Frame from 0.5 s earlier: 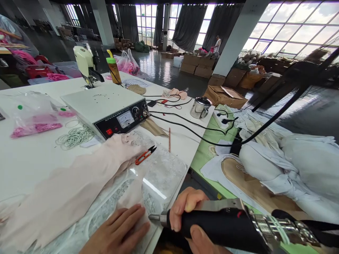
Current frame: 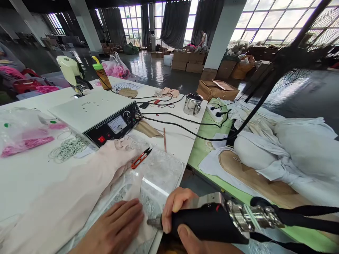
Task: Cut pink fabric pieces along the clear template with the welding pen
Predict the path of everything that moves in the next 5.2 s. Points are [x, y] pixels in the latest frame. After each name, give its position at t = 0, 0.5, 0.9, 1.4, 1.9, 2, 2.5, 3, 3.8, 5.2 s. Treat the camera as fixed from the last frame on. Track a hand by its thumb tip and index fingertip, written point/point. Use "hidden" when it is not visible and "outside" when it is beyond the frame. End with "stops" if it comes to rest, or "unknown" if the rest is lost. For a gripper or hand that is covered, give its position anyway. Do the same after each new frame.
black ultrasonic welding pen: [206, 223] [204, 226] [204, 229] [204, 233] [202, 233] [202, 232] [194, 214] [186, 211] [184, 200] [186, 176]
pale pink fabric piece: [127, 222] [125, 222] [125, 223] [126, 222] [126, 223] [127, 223] [128, 229] [128, 228] [129, 225] [124, 232]
left hand: [128, 228]/[146, 218] [129, 227]/[143, 215] [132, 232]/[144, 216] [133, 238]/[144, 219] [133, 235]/[145, 215] [133, 236]/[144, 215] [134, 236]/[144, 215] [133, 236]/[144, 216] [132, 234]/[144, 216] [132, 216]/[140, 207]

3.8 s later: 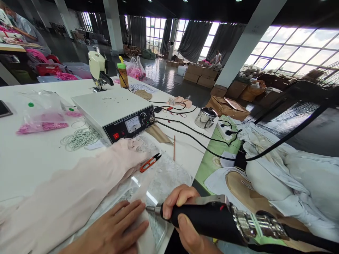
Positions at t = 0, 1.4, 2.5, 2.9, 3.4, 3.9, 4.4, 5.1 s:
black ultrasonic welding pen: [206, 219] [206, 193] [205, 191] [206, 193] [205, 192] [205, 190] [206, 189] [208, 197]
pale pink fabric piece: [132, 231] [129, 239] [126, 241] outside outside stops
left hand: [134, 242]/[149, 225] [138, 223]/[147, 214] [144, 229]/[152, 199] [145, 239]/[151, 202] [144, 240]/[146, 208] [145, 239]/[146, 208] [146, 241]/[146, 210] [145, 240]/[148, 210]
right hand: [179, 216]/[178, 207] [185, 185]/[185, 179] [185, 184]/[185, 177] [185, 185]/[184, 178] [184, 184]/[183, 177] [185, 182]/[184, 175] [187, 182]/[186, 176] [187, 192]/[184, 187]

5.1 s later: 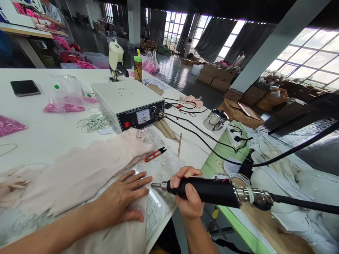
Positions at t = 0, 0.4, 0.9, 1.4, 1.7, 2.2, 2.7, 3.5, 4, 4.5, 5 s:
black ultrasonic welding pen: [209, 190] [207, 189] [214, 197] [209, 195] [215, 202] [217, 216] [219, 226] [222, 227] [219, 219] [219, 218] [215, 211]
left hand: [143, 221]/[149, 196] [143, 220]/[148, 193] [142, 220]/[147, 193] [143, 220]/[146, 194] [142, 217]/[147, 196] [141, 218]/[147, 196] [143, 219]/[144, 204] [141, 221]/[145, 206] [140, 220]/[146, 206] [142, 221]/[146, 202] [141, 220]/[147, 199]
right hand: [189, 183]/[186, 179] [186, 182]/[185, 179] [193, 190]/[189, 184] [186, 190]/[183, 186] [194, 198]/[189, 191] [195, 214]/[188, 204] [193, 224]/[187, 211] [197, 222]/[189, 209] [194, 212]/[188, 202] [194, 210]/[189, 202] [191, 204]/[187, 196]

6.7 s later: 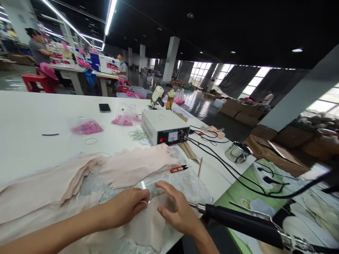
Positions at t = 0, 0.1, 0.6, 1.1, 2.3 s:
pale pink fabric piece: [132, 226] [123, 235] [116, 221] [69, 228] [25, 237]
left hand: [146, 203]/[145, 209] [149, 207]/[147, 203] [129, 198]/[125, 200] unknown
right hand: [160, 209]/[156, 189] [154, 205]/[151, 197] [137, 213]/[141, 210] [131, 207]/[144, 218] outside

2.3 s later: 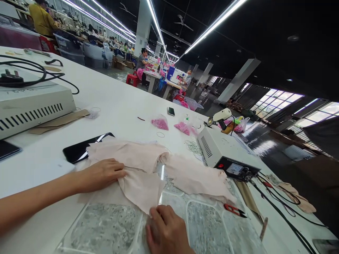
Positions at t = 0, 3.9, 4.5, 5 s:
pale pink fabric piece: [130, 176] [139, 146] stops
sheer pale pink fabric piece: hidden [177, 199] [182, 200] [187, 201]
right hand: [154, 222]/[148, 212] [226, 235]/[218, 221] outside outside

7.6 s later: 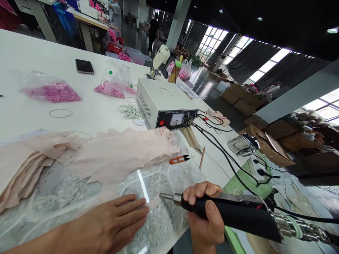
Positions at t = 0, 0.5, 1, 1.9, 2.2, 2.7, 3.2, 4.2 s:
black ultrasonic welding pen: [233, 213] [232, 211] [225, 221] [234, 233] [232, 232] [241, 239] [269, 249] [266, 229]
sheer pale pink fabric piece: [103, 210] [103, 211] [98, 216] [98, 216] [98, 216] [96, 220] [99, 237] [109, 218]
left hand: [130, 231]/[151, 221] [132, 232]/[150, 223] [135, 237]/[148, 224] [136, 237]/[149, 225] [135, 236]/[148, 224] [134, 234]/[149, 223] [129, 219]/[145, 214] [132, 226]/[149, 217]
right hand: [211, 200]/[208, 197] [207, 196]/[207, 196] [206, 206]/[203, 204] [209, 215]/[206, 212] [206, 213]/[204, 213] [210, 210]/[208, 208] [213, 207]/[213, 203] [211, 193]/[210, 192]

